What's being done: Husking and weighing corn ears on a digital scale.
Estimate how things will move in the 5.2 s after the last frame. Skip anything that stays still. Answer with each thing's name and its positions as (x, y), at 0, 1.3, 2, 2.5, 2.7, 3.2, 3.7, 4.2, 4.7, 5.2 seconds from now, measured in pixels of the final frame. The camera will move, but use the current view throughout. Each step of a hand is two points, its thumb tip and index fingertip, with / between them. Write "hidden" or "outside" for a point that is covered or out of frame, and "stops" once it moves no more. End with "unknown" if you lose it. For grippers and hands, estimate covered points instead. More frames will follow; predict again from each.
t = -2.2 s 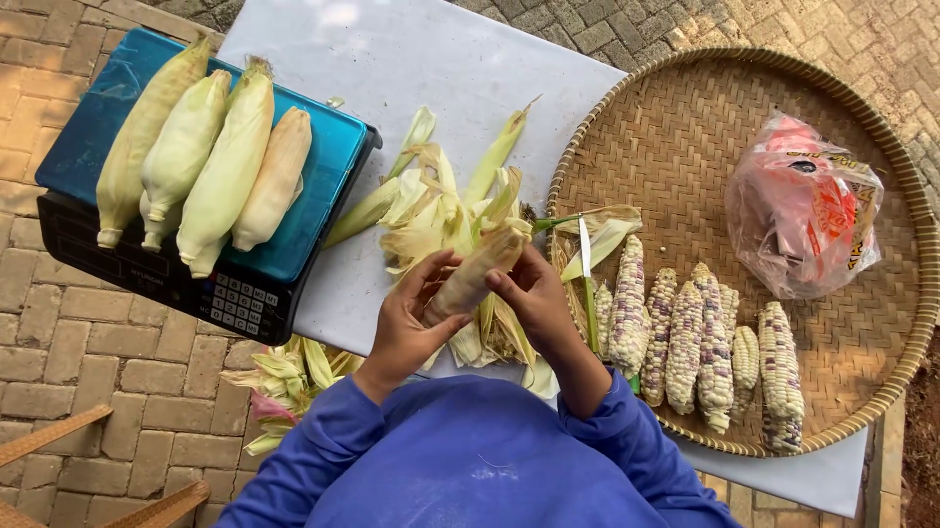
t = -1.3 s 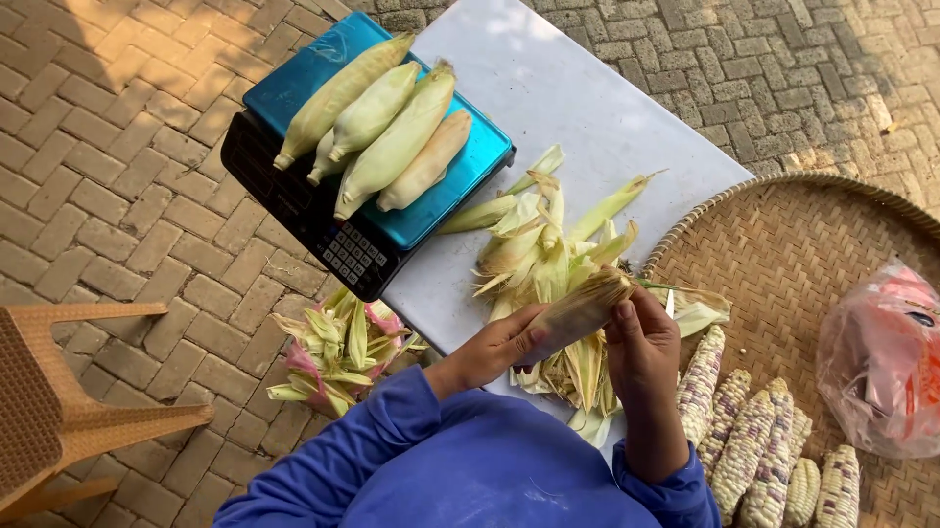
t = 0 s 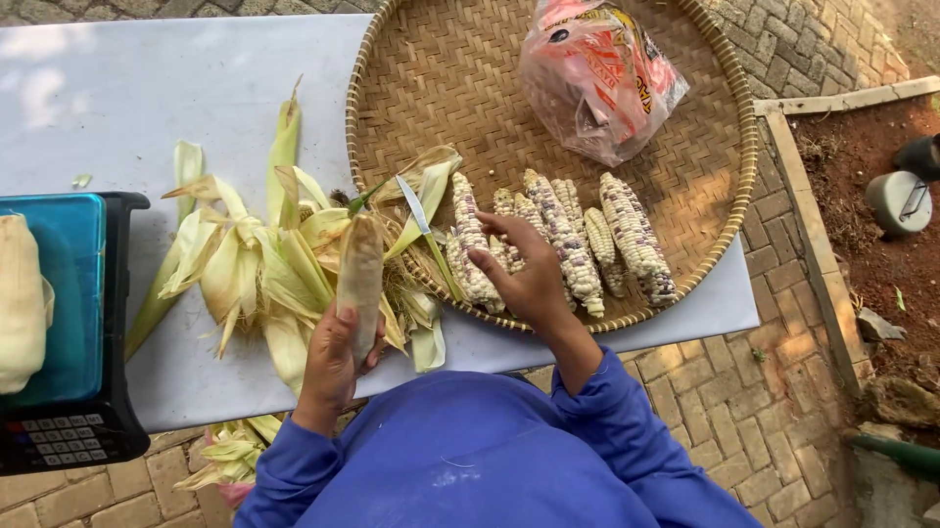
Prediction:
purple and white corn ear: (360, 286) (514, 275) (441, 275) (373, 295) (378, 294) (495, 289) (505, 268) (442, 266) (339, 201) (422, 285)
left hand: (343, 309)/(370, 297) (509, 323)/(499, 282) (414, 323)/(404, 290) (378, 340)/(360, 289) (390, 337)/(360, 290) (473, 318)/(472, 269) (489, 304)/(475, 241) (399, 250)/(453, 242) (274, 192)/(321, 178) (381, 263)/(395, 236)
right hand: (470, 255)/(479, 218) (532, 277)/(511, 241) (465, 275)/(452, 231) (400, 287)/(391, 233) (406, 285)/(404, 252) (533, 287)/(543, 286) (560, 264)/(564, 261) (475, 274)/(475, 268) (483, 307)/(481, 300) (436, 237)/(416, 211)

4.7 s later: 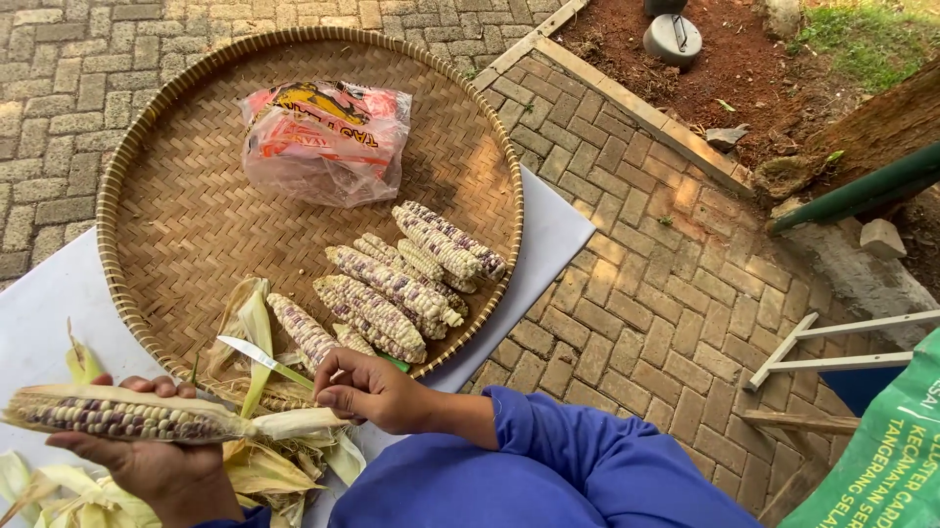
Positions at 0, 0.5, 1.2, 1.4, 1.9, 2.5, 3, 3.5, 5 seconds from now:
purple and white corn ear: (129, 415) (255, 424) (253, 390) (248, 393) (213, 399) (91, 498) (191, 455) (200, 437) outside
left hand: (69, 449)/(124, 396) (210, 433)/(219, 396) (246, 399)/(245, 372) (224, 402)/(233, 368) (202, 402)/(196, 378) outside/(18, 485) (178, 469)/(165, 425) (214, 441)/(176, 415) outside
right hand: (326, 398)/(323, 392) (206, 393)/(186, 380) (249, 332)/(229, 350) (272, 318)/(262, 340) (250, 316)/(244, 340) (191, 372)/(178, 371) (178, 413)/(156, 429) (208, 374)/(191, 393) (226, 527)/(203, 491)

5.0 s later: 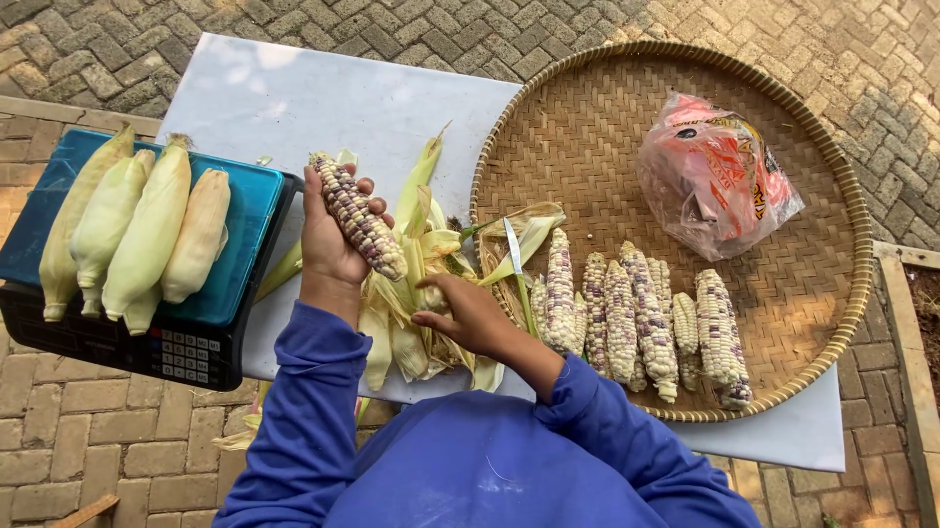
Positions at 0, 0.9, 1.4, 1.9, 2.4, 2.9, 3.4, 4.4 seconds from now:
purple and white corn ear: (358, 217) (444, 229) (440, 259) (432, 245) (472, 249) (422, 247) (608, 282) (670, 302)
left hand: (302, 166)/(347, 169) (408, 213)/(417, 188) (411, 236)/(422, 207) (408, 234)/(411, 214) (427, 245)/(405, 209) (374, 233)/(388, 211) (592, 244)/(608, 242) (392, 288)/(411, 292)
right hand: (413, 321)/(420, 285) (459, 255)/(450, 230) (474, 251)/(443, 268) (429, 261)/(441, 221) (494, 240)/(469, 234) (480, 301)/(494, 262) (742, 350)/(740, 336) (722, 303)/(717, 288)

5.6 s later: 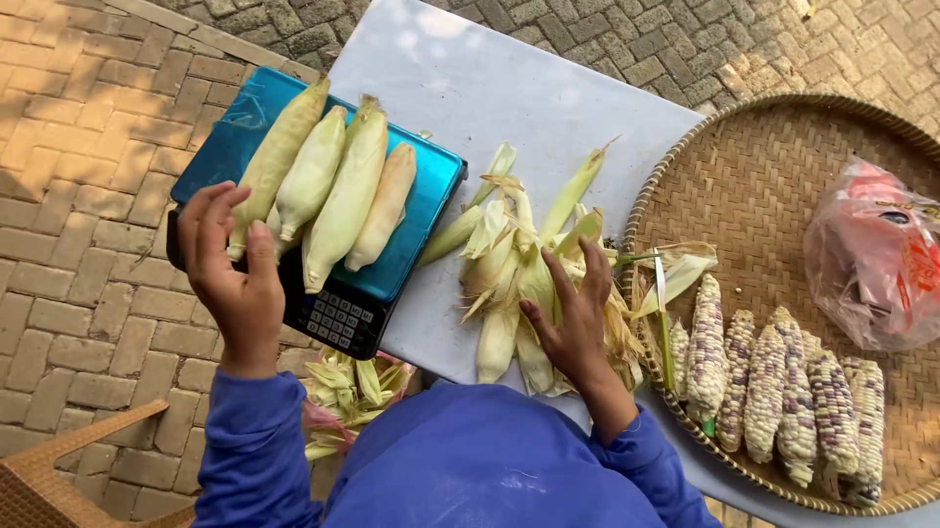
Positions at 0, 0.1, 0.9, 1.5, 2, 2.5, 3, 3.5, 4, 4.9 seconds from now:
short plump pale green corn ear: (310, 170) (310, 170) (310, 170) (310, 170) (310, 170) (310, 170) (310, 170) (310, 170) (310, 170) outside
left hand: (262, 229)/(254, 206) (207, 227)/(193, 202) (153, 294)/(141, 273) (112, 334)/(93, 315) (118, 336)/(101, 317) (122, 344)/(104, 327) (119, 344)/(103, 327) (116, 344)/(100, 325) (207, 244)/(187, 223) (8, 380)/(108, 336)
right hand: (523, 299)/(547, 251) (504, 296)/(520, 247) (356, 273)/(313, 196) (409, 258)/(408, 179) (348, 250)/(337, 194) (399, 204)/(395, 153) (385, 230)/(378, 178) (432, 223)/(431, 177) (432, 231)/(431, 193) (445, 244)/(438, 212)

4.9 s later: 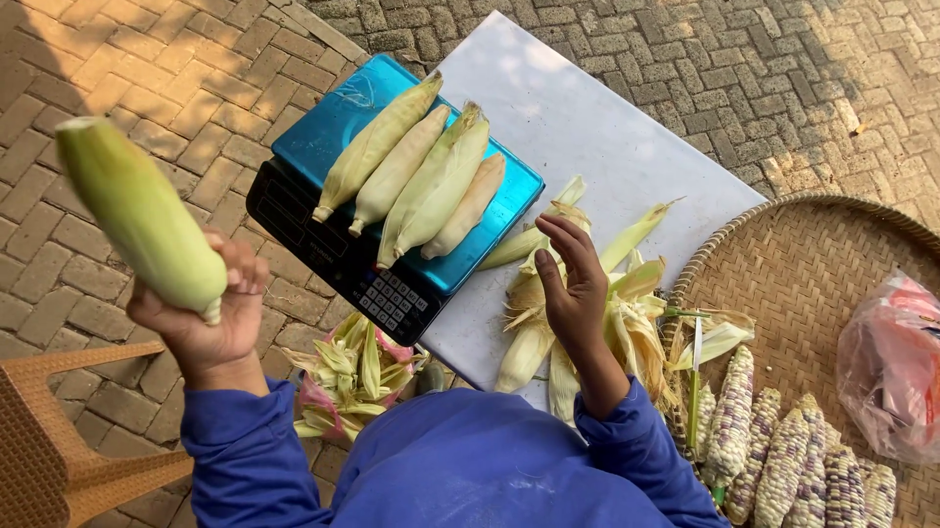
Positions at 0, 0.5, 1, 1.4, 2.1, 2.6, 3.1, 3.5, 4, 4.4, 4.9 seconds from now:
short plump pale green corn ear: (144, 217) (20, 396) (344, 295) (551, 328) (557, 328) (525, 322) (529, 324) (528, 329) (525, 303) (500, 253) (503, 253)
large pale green corn ear: (444, 185) (444, 185) (444, 185) (445, 186) (407, 143) (421, 153) (426, 188) stops
long green corn ear with brown silk: (419, 188) (419, 188) (419, 188) (419, 188) (419, 188) (419, 188) (434, 189) (436, 192) (449, 196) (454, 196) (454, 182)
left hand: (134, 274)/(217, 259) outside/(94, 382) (335, 354)/(356, 310) (478, 289)/(459, 253) (394, 179)/(380, 138) (392, 203)/(374, 162) (406, 249)/(388, 257) (378, 243)/(389, 262) (385, 246)/(400, 276) (417, 252)/(408, 271) (403, 268)/(425, 286)
right hand: (537, 254)/(539, 223) (527, 269)/(521, 242) (501, 318)/(492, 280) (574, 312)/(554, 305) (575, 314)/(558, 308) (523, 329)/(526, 298) (522, 333)/(528, 297) (525, 335)/(527, 297) (505, 291)/(509, 260) (457, 243)/(508, 209) (474, 239)/(491, 208)

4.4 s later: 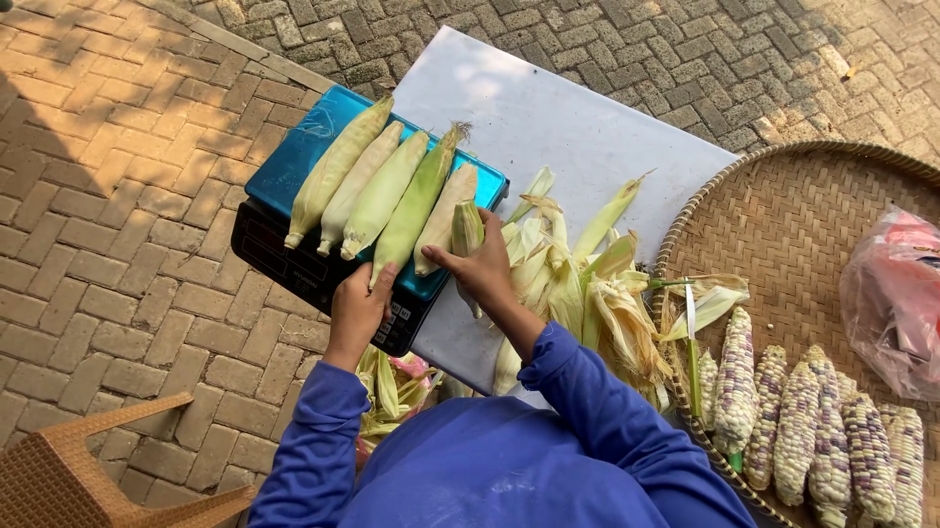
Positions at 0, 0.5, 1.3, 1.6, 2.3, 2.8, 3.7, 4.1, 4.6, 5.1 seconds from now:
short plump pale green corn ear: (468, 252) (471, 252) (532, 287) (529, 297) (546, 301) (542, 308) (543, 313) (522, 330) (497, 299) (361, 190)
long green corn ear with brown silk: (416, 205) (410, 193) (519, 243) (506, 261) (508, 290) (506, 287) (518, 282) (490, 276) (381, 232) (248, 286)
left hand: (391, 264)/(388, 284) (375, 281)/(402, 295) (466, 318)/(469, 285) (475, 323)/(482, 287) (467, 350)/(481, 299) (451, 327)/(489, 328) (473, 335)/(490, 331) (442, 315)/(485, 330) (383, 322)/(392, 300) (304, 359)/(274, 340)
right hand: (427, 250)/(473, 209) (442, 243)/(457, 211) (511, 259)/(523, 214) (504, 267)/(512, 232) (533, 265)/(534, 232) (524, 273)/(531, 229) (528, 281)/(526, 245) (490, 304)/(487, 279) (506, 224)/(492, 217) (363, 152)/(392, 103)

